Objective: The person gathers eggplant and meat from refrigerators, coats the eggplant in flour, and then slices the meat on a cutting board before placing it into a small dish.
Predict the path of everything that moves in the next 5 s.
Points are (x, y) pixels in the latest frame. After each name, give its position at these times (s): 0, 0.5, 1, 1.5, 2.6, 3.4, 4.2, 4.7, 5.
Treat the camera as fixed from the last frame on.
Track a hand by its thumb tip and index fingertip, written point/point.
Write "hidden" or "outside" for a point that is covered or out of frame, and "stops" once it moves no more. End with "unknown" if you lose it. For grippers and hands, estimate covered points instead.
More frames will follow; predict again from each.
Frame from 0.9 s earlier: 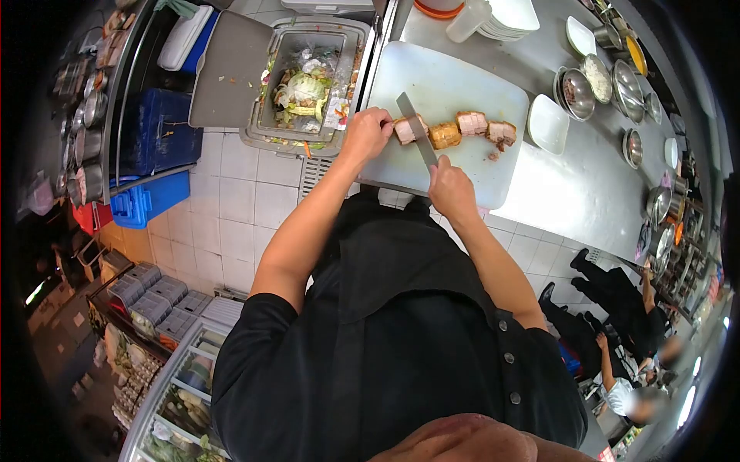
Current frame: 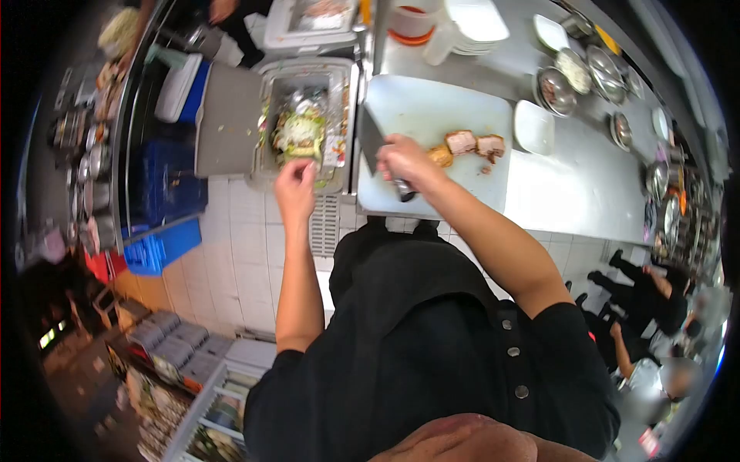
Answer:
kitchen knife: (379, 148) (357, 110) stops
small white square dish: (534, 127) (539, 128) (571, 173) (547, 171) (542, 175) stops
pork belly piece: (403, 157) (403, 157) (403, 157) (403, 157) (403, 157) (402, 152) (415, 149) (428, 140) hidden
golden pork belly piece: (438, 156) (438, 156) (438, 156) (438, 156) (438, 156) (438, 156) (419, 153) (429, 143) (498, 142)
pork belly piece: (460, 142) (460, 142) (460, 142) (466, 140) (490, 142) hidden hidden hidden hidden
left hand: (312, 161)/(310, 162) (371, 172)/(368, 169) (461, 145)/(458, 141) (477, 147)/(476, 127) (496, 151)/(496, 122) (406, 163)/(396, 134) (416, 164)/(413, 128) (429, 151)/(424, 112) (497, 151)/(501, 117)
right hand: (380, 149)/(377, 141) (532, 152)/(528, 143) (587, 179)/(584, 175) (530, 185)/(538, 182) (505, 129)/(503, 129) (415, 140)/(409, 134) (427, 143)/(419, 134) (443, 132)/(436, 121) (509, 133)/(504, 126)

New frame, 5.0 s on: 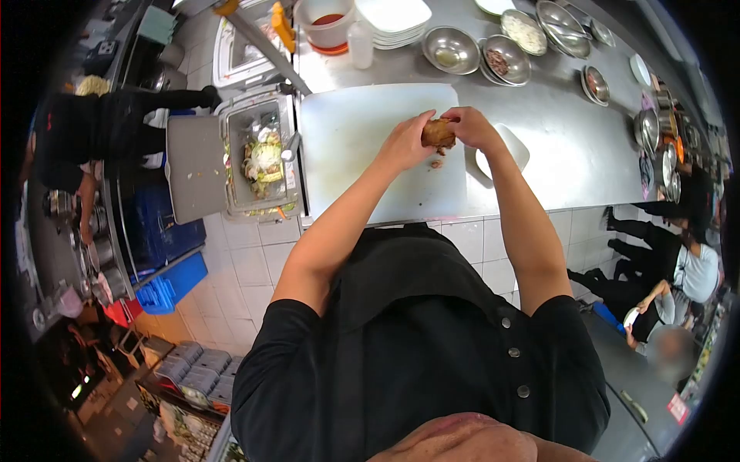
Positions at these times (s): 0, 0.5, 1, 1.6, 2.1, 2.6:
small white square dish: (506, 152) (506, 152) (506, 152) (506, 152) (506, 156) (522, 186)
golden pork belly piece: (437, 134) (437, 138) (511, 148) (517, 157) (503, 157) (518, 185)
left hand: (433, 145)/(431, 107) (434, 128)/(432, 130) (504, 151)/(514, 121) (450, 161)/(458, 145) (494, 152)/(496, 144) (521, 170)/(527, 158)
right hand: (446, 121)/(442, 115) (449, 127)/(441, 127) (517, 159)/(524, 135) (534, 177)/(544, 163) (514, 177)/(516, 172) (529, 212)/(531, 200)

